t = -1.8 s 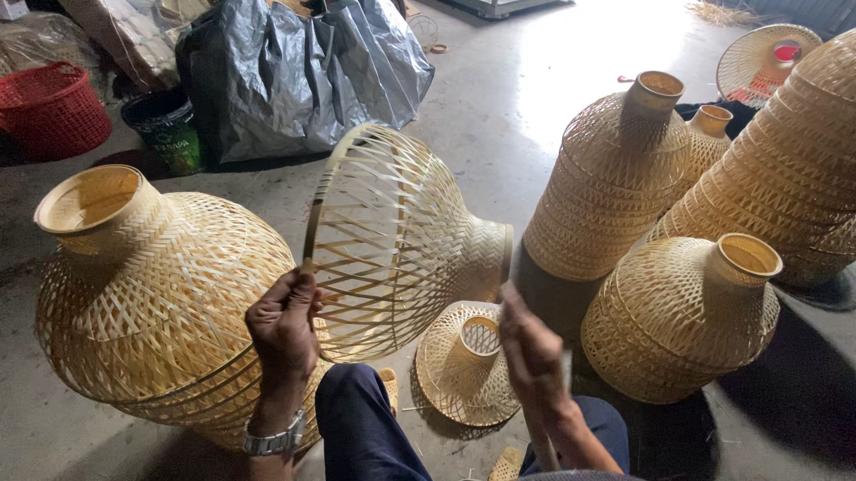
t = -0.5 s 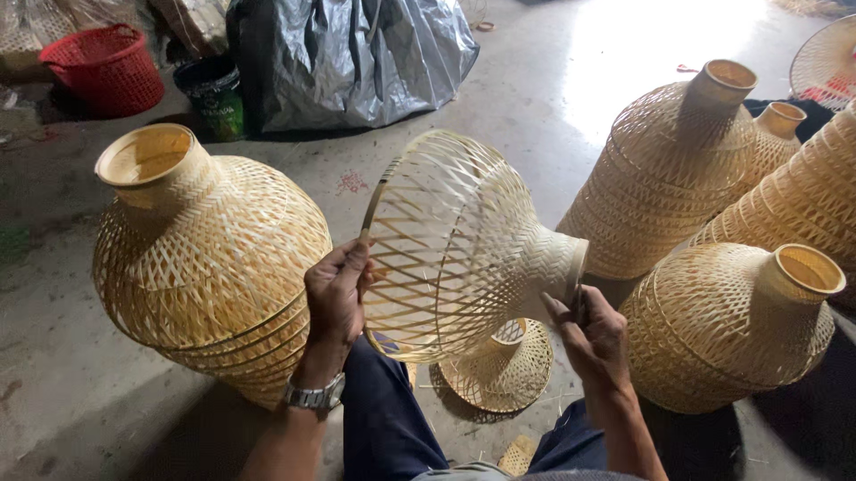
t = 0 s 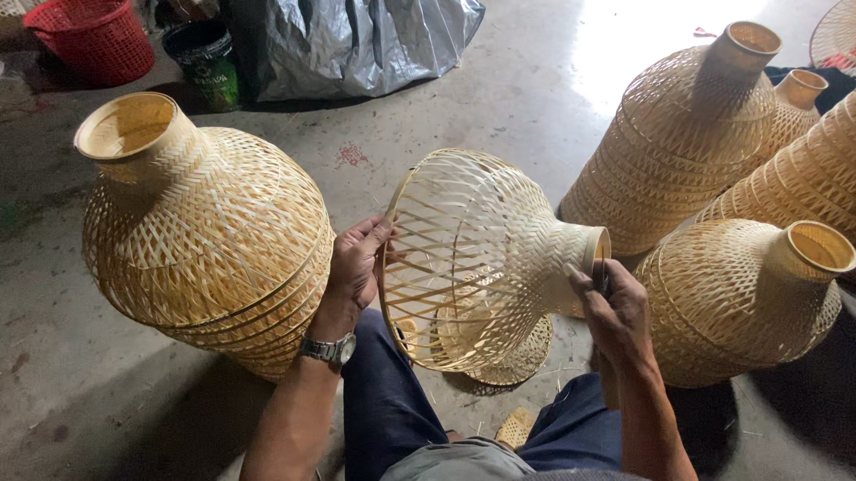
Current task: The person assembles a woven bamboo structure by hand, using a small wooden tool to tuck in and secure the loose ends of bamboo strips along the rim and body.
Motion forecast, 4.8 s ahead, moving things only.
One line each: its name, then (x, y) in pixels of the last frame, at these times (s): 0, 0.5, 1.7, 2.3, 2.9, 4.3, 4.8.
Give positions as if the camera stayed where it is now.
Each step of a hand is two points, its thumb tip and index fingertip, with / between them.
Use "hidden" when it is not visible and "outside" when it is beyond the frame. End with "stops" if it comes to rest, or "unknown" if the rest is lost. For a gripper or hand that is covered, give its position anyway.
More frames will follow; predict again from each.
woven bamboo lampshade: (481, 262) (499, 260) (501, 265) (506, 269) (496, 278) (463, 249) (480, 244)
knife with wooden handle: (607, 341) (612, 348) (602, 360) (601, 363) (601, 397) hidden (533, 336)
left hand: (385, 223)/(395, 218) (397, 260)/(414, 251) (407, 272)/(415, 262) (416, 278)/(428, 262) (427, 273)/(434, 256) (417, 267)/(419, 255) (413, 256)/(412, 240)
right hand: (575, 273)/(574, 272) (601, 276)/(596, 276) (593, 305)/(590, 300) (599, 306)/(596, 301) (598, 307)/(594, 298) (470, 316)/(482, 272) (496, 313)/(495, 281)

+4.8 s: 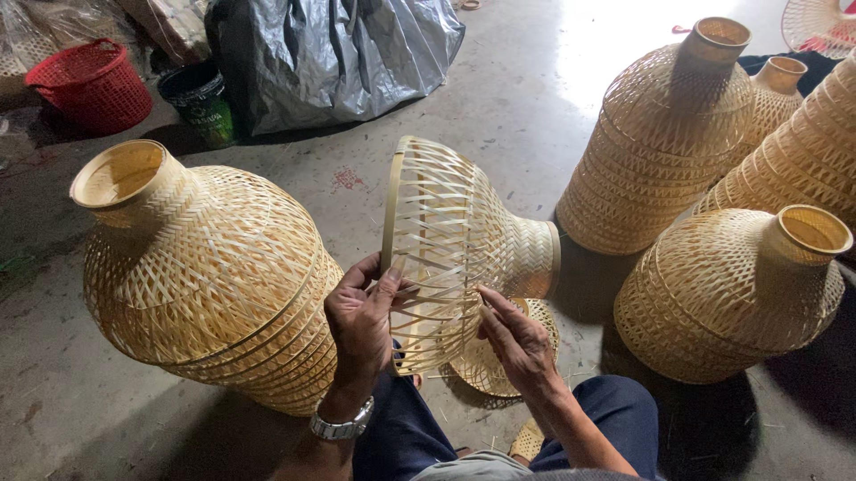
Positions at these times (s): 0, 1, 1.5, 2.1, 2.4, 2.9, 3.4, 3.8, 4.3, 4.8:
woven bamboo lampshade: (461, 254) (466, 243) (461, 261) (456, 253) (461, 241) (477, 253) (496, 250) (502, 254) (508, 248) (508, 243)
knife with wooden handle: (522, 341) (546, 334) (579, 341) (638, 339) (581, 387) (581, 380) (605, 369) (617, 368) (614, 371) (611, 376)
left hand: (395, 270)/(395, 255) (398, 223)/(409, 212) (399, 218)/(411, 212) (387, 214)/(400, 204) (375, 218)/(388, 206) (396, 244)/(401, 220) (410, 267)/(410, 237) (413, 279)/(408, 243) (395, 268)/(412, 251) (401, 254)/(410, 247)
right hand: (484, 320)/(481, 288) (483, 322)/(483, 261) (481, 328)/(468, 288) (677, 236)/(696, 206) (594, 311)/(566, 301) (569, 310)/(570, 300) (593, 308)/(598, 298) (599, 309)/(602, 299) (604, 312)/(610, 300) (598, 322)/(606, 305)

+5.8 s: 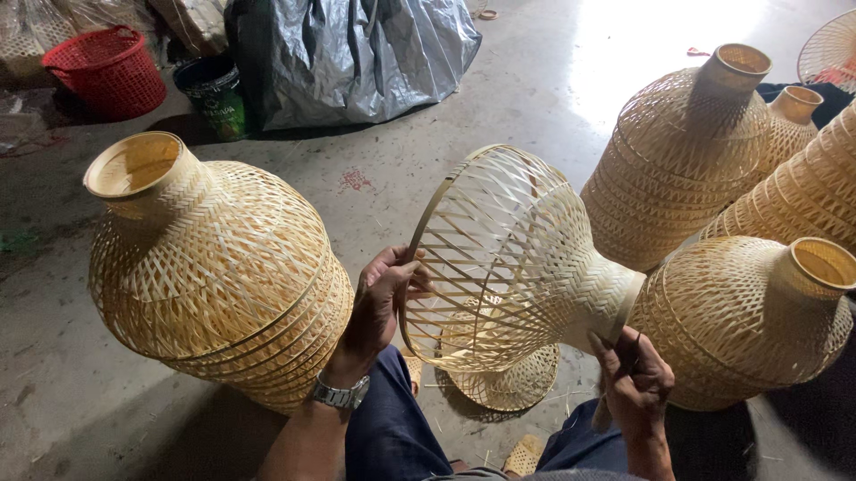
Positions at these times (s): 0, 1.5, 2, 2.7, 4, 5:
woven bamboo lampshade: (511, 265) (518, 279) (514, 290) (510, 288) (513, 287) (504, 287)
knife with wooden handle: (609, 398) (615, 364) (618, 361) (614, 360) (607, 365) (619, 359)
left hand: (410, 265)/(423, 256) (464, 306)/(461, 274) (452, 306)/(455, 281) (456, 314)/(459, 291) (457, 310)/(450, 284) (383, 274)/(360, 246)
right hand: (598, 342)/(605, 327) (588, 343)/(593, 328) (587, 340)/(594, 330) (583, 337)/(592, 333) (577, 340)/(588, 333) (588, 337)/(598, 325)

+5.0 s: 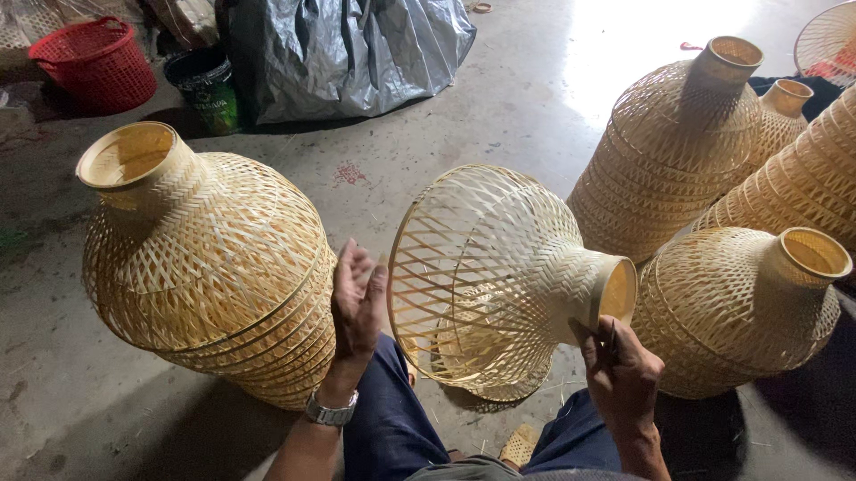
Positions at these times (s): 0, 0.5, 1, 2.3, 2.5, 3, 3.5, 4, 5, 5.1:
woven bamboo lampshade: (500, 281) (493, 267) (486, 284) (477, 278) (475, 279) (470, 277) (469, 290) (468, 291) (477, 280) (474, 281)
knife with wooden handle: (614, 350) (607, 347) (610, 348) (580, 355) (577, 356) (573, 354) (584, 350) stops
left hand: (379, 269)/(355, 242) (392, 259)/(392, 251) (386, 254)/(406, 252) (452, 306)/(377, 265) (451, 307)/(376, 266) (449, 305)/(375, 264) (380, 299)/(403, 286) (402, 287)/(404, 281) (404, 303)/(404, 283) (403, 306)/(404, 284)
right hand: (583, 329)/(593, 316) (575, 315)/(575, 319) (573, 268)/(572, 274) (556, 278)/(555, 279) (553, 278)/(554, 280) (551, 277)/(549, 278) (560, 280)/(556, 285) (558, 282)/(556, 291) (574, 283)/(568, 285) (571, 281)/(567, 284)

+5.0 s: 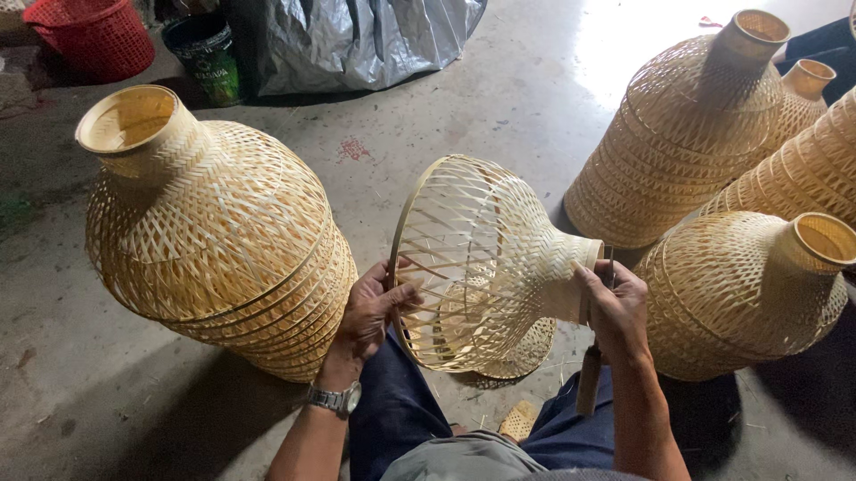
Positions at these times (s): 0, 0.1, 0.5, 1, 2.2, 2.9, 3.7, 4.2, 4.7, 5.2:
woven bamboo lampshade: (484, 263) (481, 264) (480, 266) (482, 270) (489, 252) (505, 245) (482, 212) (482, 218) (483, 225) (492, 235)
knife with wooden handle: (595, 339) (592, 341) (591, 343) (594, 344) (603, 338) (636, 345) (523, 347) (520, 338) (536, 359) (556, 345)
left hand: (410, 284)/(410, 264) (409, 287)/(410, 266) (406, 289)/(407, 264) (405, 284)/(407, 255) (394, 258)/(404, 248) (390, 235)/(399, 225) (422, 256)/(423, 241) stops
right hand: (583, 269)/(577, 271) (580, 267)/(575, 269) (580, 271)/(575, 275) (583, 270)/(576, 276) (601, 264)/(593, 267) (624, 272)/(618, 267) (476, 311)/(501, 259) (469, 304)/(489, 251) (467, 306)/(478, 264) (475, 308)/(474, 272)

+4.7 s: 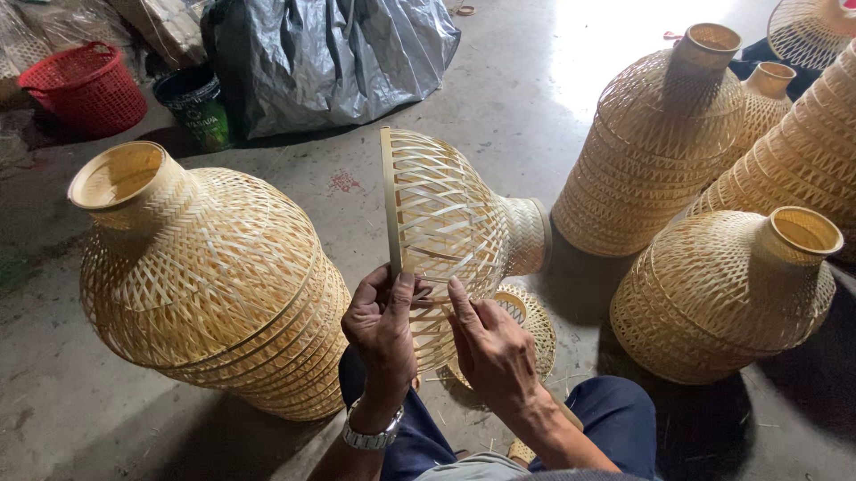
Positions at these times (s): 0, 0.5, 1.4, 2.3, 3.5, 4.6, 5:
woven bamboo lampshade: (457, 240) (467, 249) (479, 244) (438, 226) (461, 253) (477, 260) (472, 255)
knife with wooden handle: (519, 366) (537, 351) (510, 348) (517, 348) (517, 404) (501, 408) (519, 400)
left hand: (405, 278)/(405, 265) (402, 275)/(403, 265) (418, 275)/(420, 264) (360, 267)/(361, 258) (420, 294)/(412, 276) (452, 308)/(436, 284) (444, 305)/(426, 285)
right hand: (450, 320)/(455, 278) (458, 322)/(452, 287) (461, 329)/(470, 279) (484, 322)/(500, 277) (504, 352)/(484, 347) (474, 334)/(465, 345) (466, 321)/(462, 335)

